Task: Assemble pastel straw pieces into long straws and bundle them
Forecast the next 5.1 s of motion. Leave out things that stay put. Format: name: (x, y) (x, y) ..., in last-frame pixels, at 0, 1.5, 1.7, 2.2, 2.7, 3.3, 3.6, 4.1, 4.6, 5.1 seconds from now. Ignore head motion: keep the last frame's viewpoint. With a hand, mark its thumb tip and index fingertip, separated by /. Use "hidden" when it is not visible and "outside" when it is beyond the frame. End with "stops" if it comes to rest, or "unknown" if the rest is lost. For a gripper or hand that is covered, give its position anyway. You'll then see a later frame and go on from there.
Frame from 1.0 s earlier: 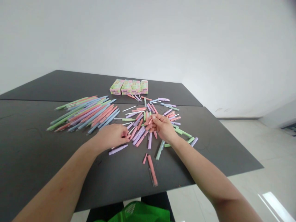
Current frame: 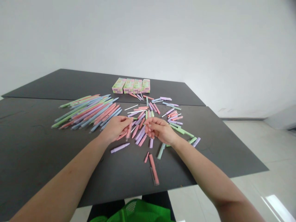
pink pen front section with cap: (129, 130) (132, 117) (134, 117) (136, 119) (136, 120) (139, 122) stops
thin white refill: hidden hidden hidden hidden (156, 115) (164, 117) (159, 121) (154, 118) (153, 120) (153, 120)
left hand: (134, 119)/(130, 127) (135, 115)/(138, 119) (137, 117)/(139, 120) (139, 119)/(141, 122) (140, 122)/(142, 122) (142, 124)/(144, 125) (142, 125)/(144, 125) (143, 125)/(143, 128) stops
right hand: (148, 126)/(145, 124) (158, 121)/(156, 121) (153, 124)/(156, 124) (156, 122)/(157, 124) (155, 122)/(157, 123) (154, 120)/(153, 120) (156, 124)/(155, 120) (154, 118)/(149, 121) (152, 120)/(147, 124) (152, 121)/(147, 124)

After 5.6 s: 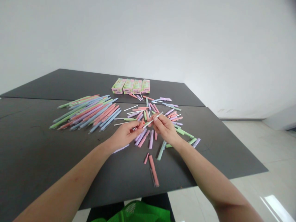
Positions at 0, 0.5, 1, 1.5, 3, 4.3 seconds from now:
thin white refill: (153, 120) (152, 120) (151, 120) (153, 117) (147, 118) (147, 117)
pink tapered pen barrel: hidden hidden hidden hidden (171, 115) (164, 112)
left hand: (144, 129)/(142, 132) (143, 129)/(141, 131) (141, 127)/(142, 127) (141, 128)/(143, 126) (140, 127)/(142, 123) (139, 125)/(141, 119)
right hand: (154, 118)/(149, 122) (158, 116)/(154, 115) (158, 115)/(155, 115) (163, 112)/(160, 112) (171, 109)/(167, 107) (164, 113)/(161, 112)

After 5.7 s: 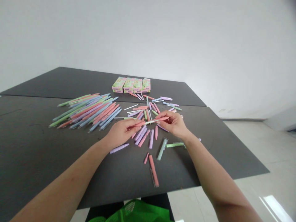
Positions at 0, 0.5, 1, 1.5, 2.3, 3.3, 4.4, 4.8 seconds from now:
pink tapered pen barrel: (162, 119) (168, 114) (167, 115) (167, 115) (156, 122) (153, 125) stops
right hand: (157, 123)/(157, 120) (164, 117)/(163, 115) (164, 118)/(163, 115) (164, 118)/(163, 116) (153, 125)/(152, 122) (150, 123)/(152, 131) (151, 125)/(150, 121) (152, 121)/(154, 132)

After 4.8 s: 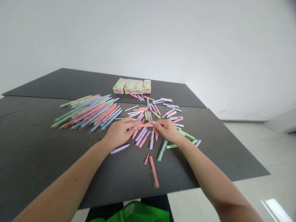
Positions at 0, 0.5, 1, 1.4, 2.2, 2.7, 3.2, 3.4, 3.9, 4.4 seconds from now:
pink pen front section with cap: (142, 126) (142, 125) (141, 125) (142, 125) (108, 112) (112, 112) hidden hidden hidden hidden
pink tapered pen barrel: (154, 125) (154, 124) (152, 124) (154, 124) (115, 106) (119, 109) stops
left hand: (137, 127)/(143, 124) (137, 127)/(142, 123) (137, 126)/(142, 123) (137, 126)/(141, 124) (107, 114)/(110, 106) (113, 116)/(118, 112) (121, 121)/(123, 122) (125, 123)/(127, 124) (126, 122)/(129, 120) (129, 130)/(128, 130)
right hand: (153, 122)/(155, 133) (152, 126)/(152, 127) (151, 127)/(150, 125) (151, 126)/(151, 126) (153, 124)/(152, 124) (156, 121)/(155, 121) (161, 122)/(161, 115) (159, 120)/(160, 115) (159, 118)/(159, 116) (157, 117)/(158, 119)

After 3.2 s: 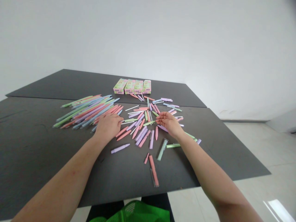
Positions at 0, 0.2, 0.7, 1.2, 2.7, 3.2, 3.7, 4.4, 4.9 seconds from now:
pink pen front section with cap: (154, 170) (154, 170) (154, 170) (154, 170) (154, 170) (154, 170) (154, 170) (155, 171) (153, 134)
left hand: (121, 121)/(123, 121) (125, 122)/(127, 124) (126, 121)/(130, 120) (129, 129)/(128, 130) (134, 122)/(135, 118) (134, 126)/(132, 121) (134, 131)/(134, 129) (152, 163)/(155, 165) (150, 133)/(150, 137)
right hand: (161, 122)/(161, 115) (159, 119)/(160, 115) (159, 118)/(159, 115) (156, 117)/(158, 119) (159, 117)/(159, 117) (164, 115)/(163, 115) (152, 135)/(154, 136) (157, 123)/(155, 124) (159, 117)/(160, 117)

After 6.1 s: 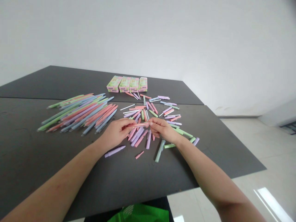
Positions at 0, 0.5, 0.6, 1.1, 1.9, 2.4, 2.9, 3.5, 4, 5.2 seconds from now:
pink pen front section with cap: (141, 125) (139, 123) (137, 120) (126, 120) (138, 126) (136, 129) (139, 131) (131, 121) (130, 130) (139, 125)
left hand: (135, 126)/(138, 126) (134, 121)/(133, 121) (132, 119)/(132, 120) (123, 111)/(124, 117) (142, 129)/(139, 133) (140, 131)/(139, 137) (140, 132)/(141, 135) (133, 120)/(135, 124) (131, 113)/(133, 117) (138, 126)/(141, 125)
right hand: (150, 123)/(149, 128) (147, 128)/(146, 129) (148, 126)/(146, 126) (150, 122)/(150, 121) (145, 127)/(142, 125) (168, 117)/(165, 117) (156, 133)/(149, 136) (168, 122)/(167, 121) (133, 142)/(133, 142) (144, 131)/(140, 131)

